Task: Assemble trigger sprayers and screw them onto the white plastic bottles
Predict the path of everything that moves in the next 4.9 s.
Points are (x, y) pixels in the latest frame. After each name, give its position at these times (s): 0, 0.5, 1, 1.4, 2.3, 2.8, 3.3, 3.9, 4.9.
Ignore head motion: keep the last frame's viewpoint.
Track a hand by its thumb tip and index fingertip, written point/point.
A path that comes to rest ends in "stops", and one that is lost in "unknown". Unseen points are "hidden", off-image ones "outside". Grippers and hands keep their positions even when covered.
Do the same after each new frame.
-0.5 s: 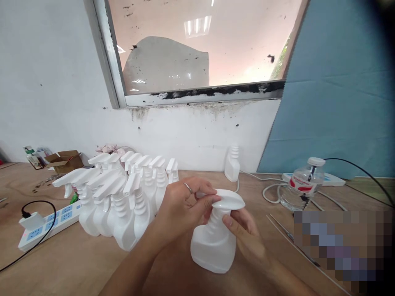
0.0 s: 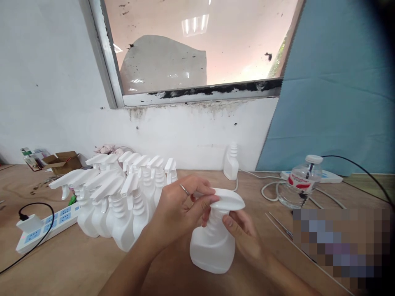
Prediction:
white spray bottle with trigger: (214, 236) (213, 237) (212, 242) (213, 241) (211, 241) (213, 242) (213, 243) (212, 243) (216, 246)
left hand: (215, 197)/(211, 197) (217, 199)/(215, 197) (221, 205)/(233, 197) (222, 205)/(232, 197) (220, 204)/(228, 197) (221, 208)/(228, 200) (221, 211)/(228, 203) (222, 211)/(226, 205) unknown
right hand: (221, 215)/(208, 205) (217, 216)/(206, 209) (211, 221)/(205, 211) (215, 220)/(209, 199) (210, 220)/(205, 203) (214, 220)/(204, 205) (220, 223)/(207, 208) (217, 222)/(207, 220) (208, 237)/(201, 227)

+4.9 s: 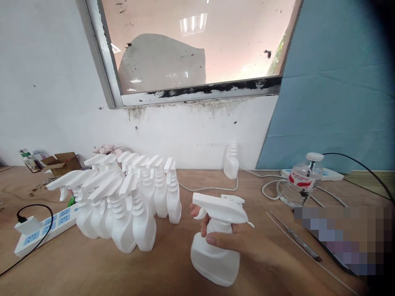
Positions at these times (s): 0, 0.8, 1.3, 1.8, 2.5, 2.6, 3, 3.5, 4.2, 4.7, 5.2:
white spray bottle with trigger: (216, 246) (213, 247) (194, 250) (158, 227) (156, 224) (156, 225) (159, 230) (156, 223) stops
white trigger sprayer head: (233, 199) (233, 199) (233, 199) (233, 199) (233, 199) (233, 199) (233, 199) (235, 201) (228, 211) (222, 227) (218, 233)
small white gasket ring: (251, 224) (251, 224) (251, 224) (251, 224) (251, 224) (251, 224) (251, 224) (251, 224) (250, 225) (240, 222) (218, 225)
right hand: (208, 238)/(201, 227) (202, 236)/(198, 232) (193, 258)/(191, 215) (179, 289)/(167, 254) (158, 266)/(162, 244) (158, 262)/(162, 243) (157, 259)/(161, 241) (222, 258)/(213, 263) (247, 224)/(245, 223) (240, 221)/(238, 223) (231, 238)/(216, 228)

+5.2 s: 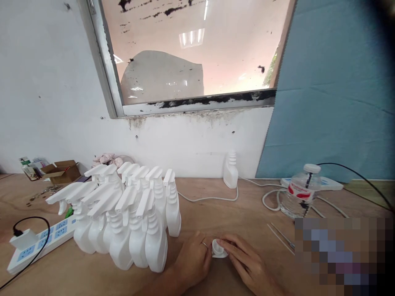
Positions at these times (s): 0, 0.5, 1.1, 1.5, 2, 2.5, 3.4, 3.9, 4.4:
white trigger sprayer head: (218, 249) (209, 251) (212, 257) (216, 259) (217, 263) (215, 260) (215, 254) stops
thin translucent dip tube: (296, 257) (296, 257) (296, 257) (296, 257) (296, 257) (296, 257) (296, 257) (269, 244) (248, 233)
left hand: (209, 250)/(214, 251) (205, 248)/(211, 238) (212, 267)/(219, 252) (211, 267)/(219, 258) (213, 272)/(216, 266) (214, 271)/(220, 262) (211, 263)/(217, 255) (211, 264)/(216, 257) (211, 265)/(214, 258)
right hand: (231, 254)/(216, 244) (219, 256)/(207, 244) (219, 262)/(208, 249) (220, 267)/(211, 256) (223, 271)/(210, 257) (224, 268)/(212, 256) (230, 249)/(221, 228) (258, 230)/(251, 223) (252, 234)/(239, 222)

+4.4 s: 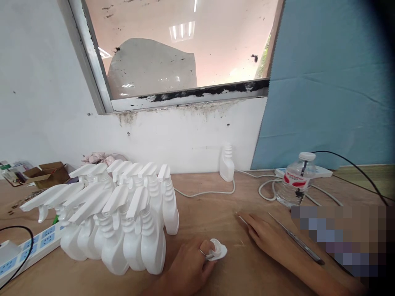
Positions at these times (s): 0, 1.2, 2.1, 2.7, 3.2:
thin translucent dip tube: (247, 224) (253, 225) (258, 232) (234, 226) (207, 199)
left hand: (212, 261)/(214, 253) (214, 262)/(218, 251) (215, 263)/(218, 253) (215, 263)/(217, 252) (222, 260)/(218, 245)
right hand: (251, 225)/(238, 214) (229, 230)/(223, 233) (227, 240)/(222, 247) (219, 241)/(221, 253) (235, 234)/(227, 220)

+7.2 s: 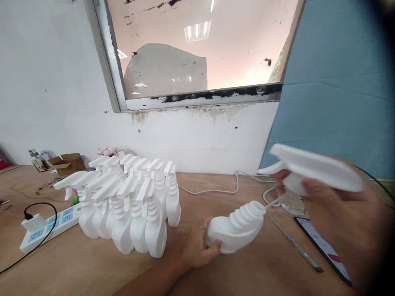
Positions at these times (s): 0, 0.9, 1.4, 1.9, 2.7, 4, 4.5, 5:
white plastic bottle: (235, 230) (223, 237) (220, 237) (217, 236) (216, 238) (218, 242) (219, 247) (193, 238)
white trigger sprayer head: (312, 169) (233, 188) (227, 190) (224, 191) (221, 192) (221, 193) (224, 197) (193, 194)
left hand: (219, 243)/(218, 221) (231, 184)/(224, 181) (226, 185)/(220, 185) (222, 186)/(216, 186) (220, 188)/(214, 188) unknown
right hand: (298, 175)/(296, 158) (231, 199)/(227, 182) (225, 202)/(219, 190) (223, 204)/(214, 196) (220, 206)/(213, 202) (210, 209)/(202, 199) (211, 211)/(204, 202) (193, 231)/(195, 210)

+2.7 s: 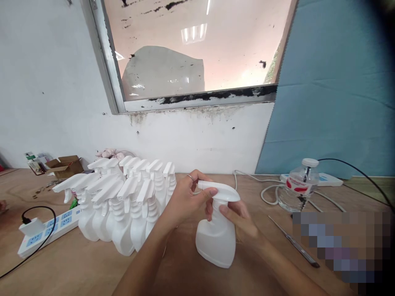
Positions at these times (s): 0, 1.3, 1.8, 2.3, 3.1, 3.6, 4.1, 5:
white plastic bottle: (216, 238) (218, 241) (219, 246) (194, 239) (180, 244) (172, 242) (166, 237) (166, 237)
white trigger sprayer head: (220, 192) (220, 194) (223, 197) (193, 195) (176, 199) (159, 197) stops
right hand: (219, 206)/(212, 203) (210, 209)/(202, 200) (211, 211)/(203, 203) (193, 231)/(195, 210) (186, 239)/(181, 212) (187, 253)/(183, 215) (205, 218)/(202, 209) (212, 209)/(208, 213)

